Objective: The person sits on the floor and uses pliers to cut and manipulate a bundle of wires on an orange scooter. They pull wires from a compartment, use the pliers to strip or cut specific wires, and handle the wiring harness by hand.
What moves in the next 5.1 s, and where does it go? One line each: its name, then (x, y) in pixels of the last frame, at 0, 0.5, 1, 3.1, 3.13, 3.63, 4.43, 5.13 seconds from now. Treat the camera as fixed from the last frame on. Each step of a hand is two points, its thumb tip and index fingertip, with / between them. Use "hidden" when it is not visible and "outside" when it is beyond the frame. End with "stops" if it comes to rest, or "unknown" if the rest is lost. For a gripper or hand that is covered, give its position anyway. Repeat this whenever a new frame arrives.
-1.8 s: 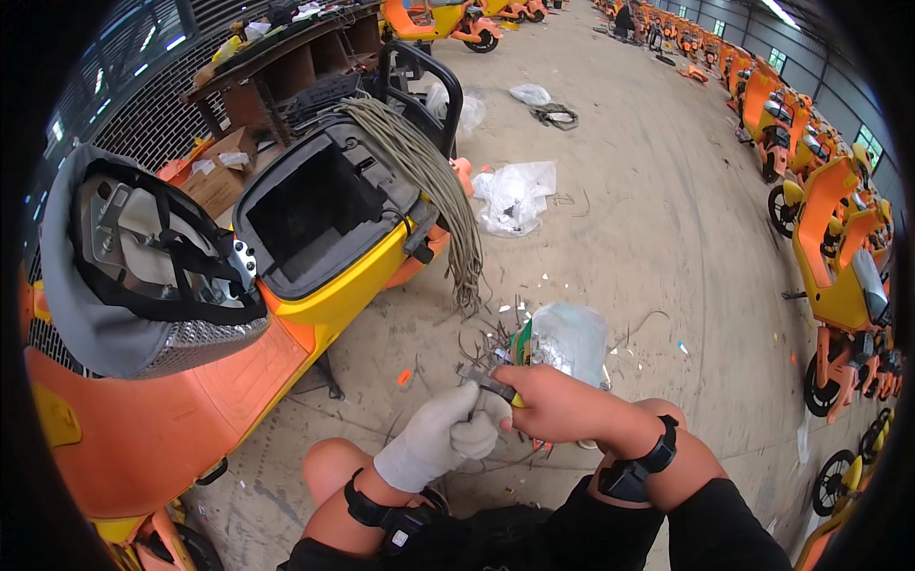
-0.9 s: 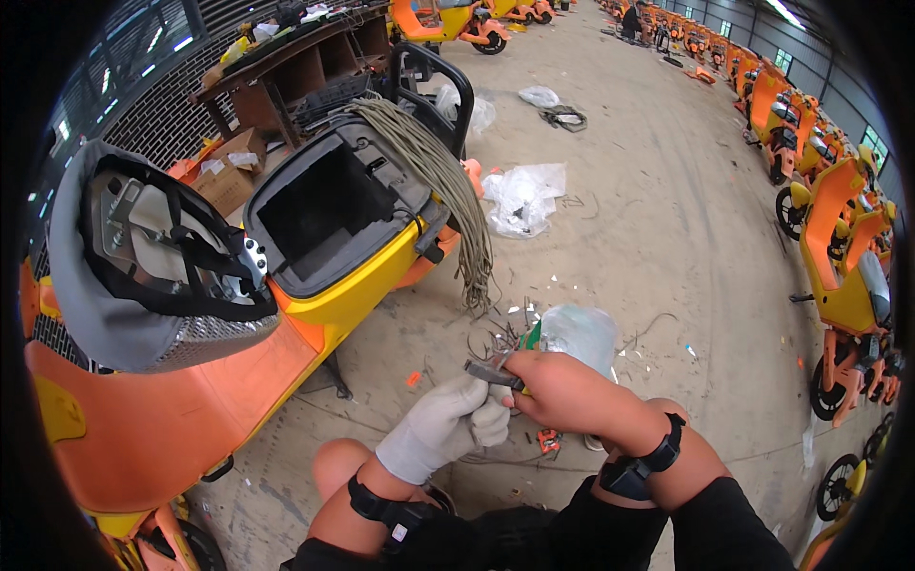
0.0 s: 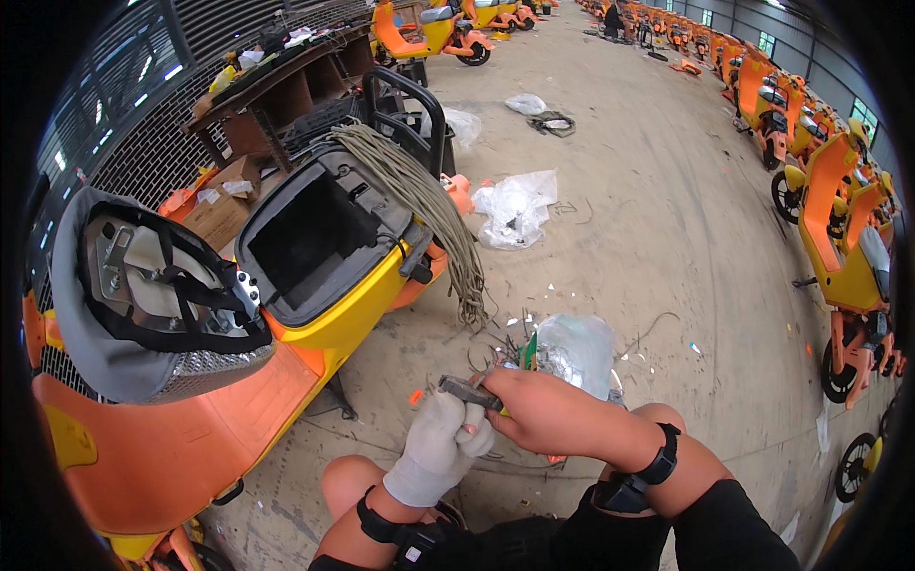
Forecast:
pliers with green and yellow handles: (493, 403) (496, 405) (494, 388) (532, 362) stops
single long grey cable: (465, 405) (471, 403) (476, 394) (491, 375) (489, 376) (496, 377) (495, 376) (486, 364)
left hand: (430, 381)/(461, 432) (458, 383)/(465, 424) (455, 366)/(465, 414) (484, 378)/(496, 384) (485, 378)/(495, 383) (491, 383)/(496, 381) (488, 384)/(492, 384) (472, 369)/(487, 372)
right hand: (492, 421)/(492, 396) (488, 419)/(494, 397) (492, 402)/(496, 378) (499, 365)/(504, 359) stops

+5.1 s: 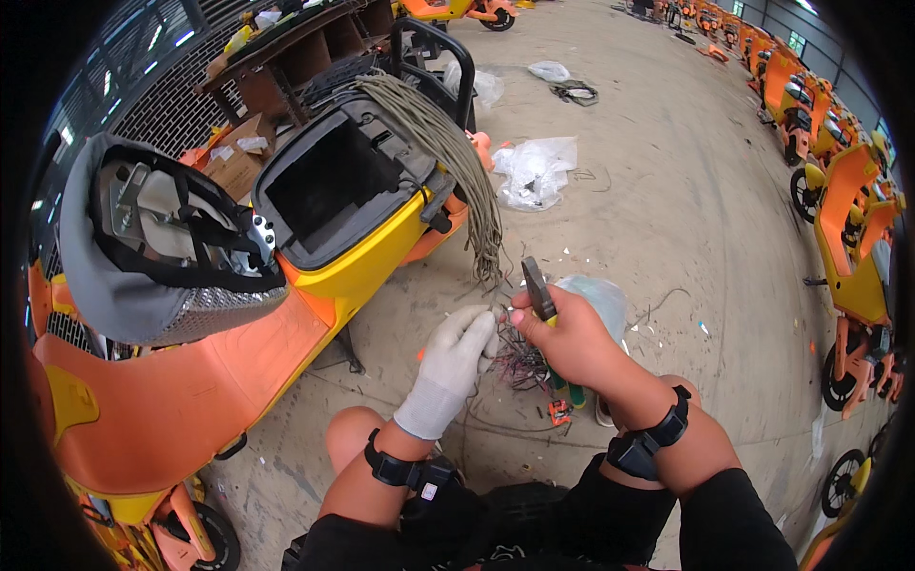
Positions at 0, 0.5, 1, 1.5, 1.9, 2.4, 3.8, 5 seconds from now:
pliers with green and yellow handles: (548, 313) (538, 332) (538, 334) (536, 337) (535, 334) (514, 341) (735, 285) (755, 250)
single long grey cable: (502, 314) (503, 312) (514, 320) (517, 332) (516, 329) (496, 330) (606, 259) (536, 273)
left hand: (487, 318)/(502, 323) (495, 320)/(508, 327) (507, 334)/(508, 323) (513, 344)/(508, 344) (510, 340)/(508, 337) (493, 314)/(493, 343) (526, 302)/(520, 303) (354, 306)/(354, 310)
right hand: (517, 316)/(523, 310) (519, 351)/(515, 325) (522, 350)/(524, 320) (526, 352)/(523, 315) (521, 347)/(527, 318) (497, 360)/(509, 333) (714, 333)/(710, 291) (756, 242)/(757, 242)

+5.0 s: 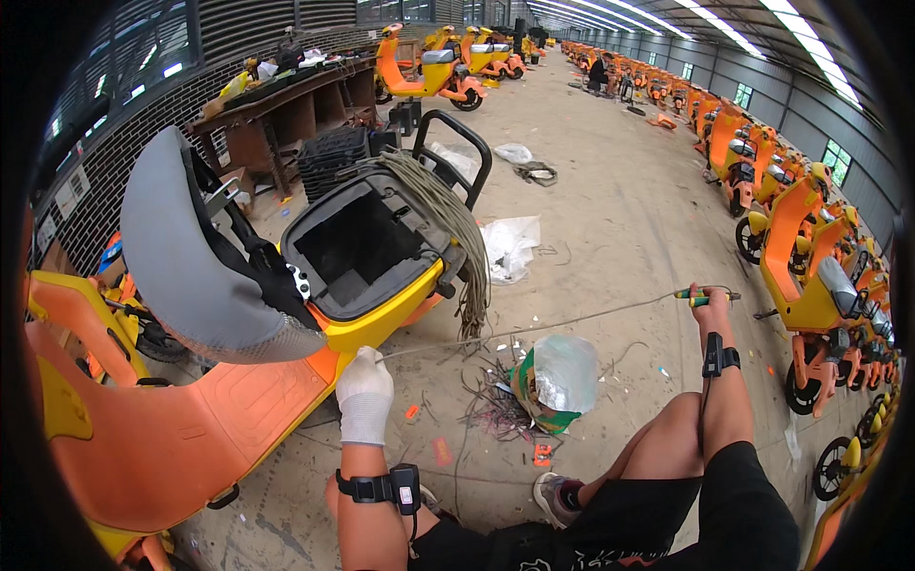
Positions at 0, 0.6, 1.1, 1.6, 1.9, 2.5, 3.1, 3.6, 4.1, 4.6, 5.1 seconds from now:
pliers with green and yellow handles: (705, 295) (706, 303) (693, 312) (664, 299) (643, 295) (560, 278) (503, 286) (518, 284) (494, 291) (525, 281) (531, 271)
single long grey cable: (529, 330) (534, 333) (532, 332) (519, 330) (479, 319) (416, 370) (416, 338) (422, 356) (428, 369) (486, 333) (509, 271)
left hand: (378, 356)/(375, 361) (400, 351)/(396, 355) (407, 346)/(401, 357) (402, 358)/(405, 369) (441, 358)/(452, 373) (380, 379)/(389, 377) (433, 410)/(437, 390) (429, 377)/(420, 369) (416, 343)/(414, 339) (458, 317)/(446, 317) (514, 288)/(509, 299)
right hand: (705, 289)/(706, 289) (701, 296)/(703, 297) (690, 303)/(690, 306) (666, 291)/(666, 293) (639, 285)/(637, 286) (543, 274)/(540, 273) (496, 286)/(490, 292) (505, 287)/(497, 293) (480, 306)/(481, 305) (509, 296)/(508, 295) (518, 295)/(511, 284)

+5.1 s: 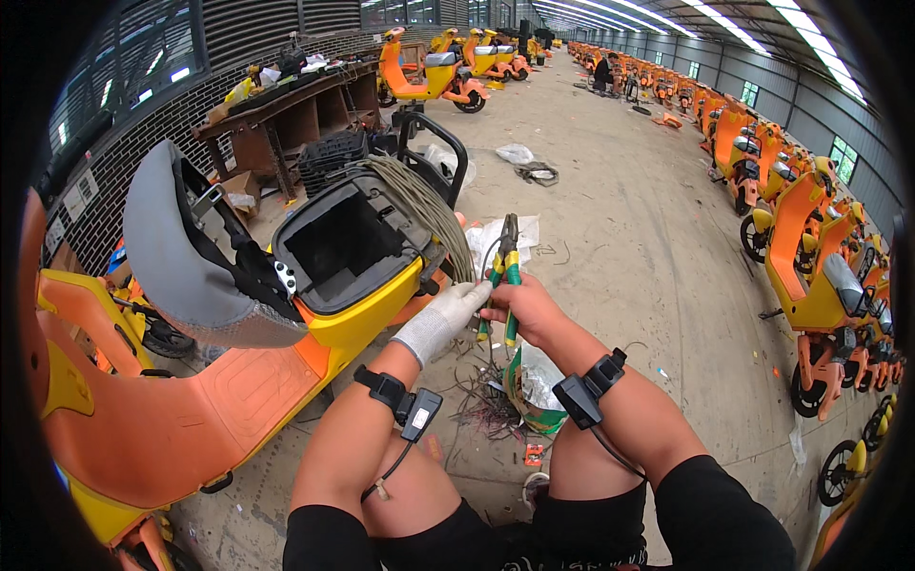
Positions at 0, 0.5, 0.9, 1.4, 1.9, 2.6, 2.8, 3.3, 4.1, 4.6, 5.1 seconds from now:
pliers with green and yellow handles: (506, 267) (494, 275) (490, 273) (486, 295) (469, 295) (466, 294) (489, 324) (477, 336) (468, 333) (490, 318) (484, 322)
single long grey cable: (485, 267) (474, 274) (469, 277) (439, 327) (456, 345) (453, 358) (437, 368) (441, 382) (453, 374) (449, 368) (434, 383)
left hand: (489, 283)/(488, 295) (479, 302)/(466, 280) (459, 296)/(459, 284) (428, 267)/(468, 290) (453, 302)/(511, 329) (459, 304)/(503, 332) (466, 318)/(492, 348) (455, 338)/(454, 356) (437, 337)/(431, 343) (450, 305)/(492, 328) (465, 318)/(485, 342)
right hand: (493, 290)/(487, 279) (487, 303)/(479, 288) (486, 303)/(477, 286) (487, 314)/(468, 295) (480, 341)/(459, 318) (487, 344)/(465, 324) (496, 348)/(471, 328) (499, 353)/(483, 337) (483, 360)/(482, 350) (491, 340)/(469, 320) (489, 343)/(461, 318)

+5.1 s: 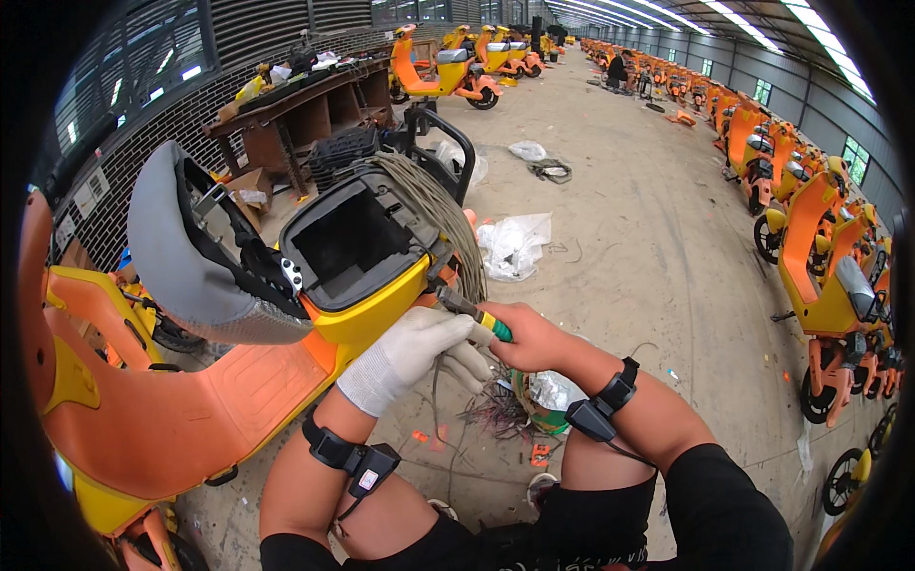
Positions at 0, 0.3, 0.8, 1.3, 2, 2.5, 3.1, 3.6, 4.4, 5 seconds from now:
pliers with green and yellow handles: (489, 321) (474, 330) (468, 337) (478, 314) (489, 330) (475, 320) (468, 331) (476, 314) (474, 319) (462, 329)
single long grey cable: (436, 383) (422, 391) (439, 398) (436, 375) (455, 373) (423, 388) (417, 415) (439, 396) (409, 400) (405, 420)
left hand: (467, 317)/(488, 342) (449, 330)/(437, 349) (434, 342)/(428, 341) (455, 310)/(460, 330) (444, 300)/(503, 323) (455, 320)/(463, 343) (434, 338)/(425, 341) (452, 313)/(445, 329) (448, 315)/(460, 337) (428, 331)/(419, 337)
right hand: (493, 343)/(466, 316) (492, 350)/(474, 330) (487, 361)/(484, 352) (488, 341)/(474, 329) (477, 351)/(453, 331) (487, 345)/(468, 330) (489, 353)/(483, 339) (496, 337)/(483, 324) (484, 342)/(458, 316) (480, 357)/(474, 338)

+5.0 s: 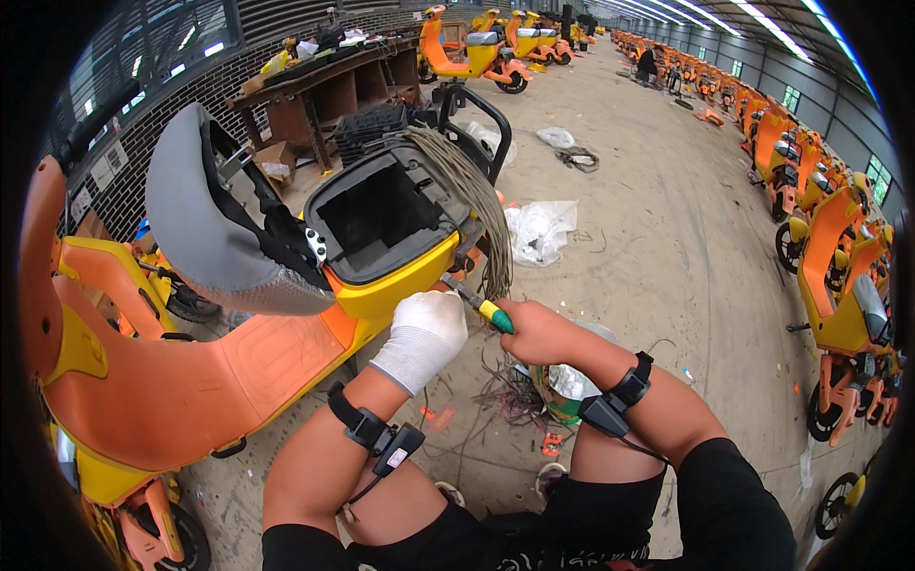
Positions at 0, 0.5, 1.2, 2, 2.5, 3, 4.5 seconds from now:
pliers with green and yellow handles: (489, 310) (499, 303) (504, 296) (523, 256) (512, 286) (501, 304) (462, 318)
single long grey cable: (425, 400) (434, 396) (454, 374) (430, 341) (443, 349) (471, 367) (422, 395)
left hand: (455, 309)/(445, 315) (461, 306)/(452, 308) (476, 284)/(489, 311) (459, 298)/(455, 314) (455, 272)/(478, 289) (470, 300)/(530, 334) (442, 318)/(434, 322)
right hand: (506, 339)/(500, 319) (512, 334)/(509, 325) (516, 323)/(493, 308) (520, 292)/(503, 272) (517, 316)/(491, 292) (502, 336)/(484, 314) (485, 344)/(482, 335)

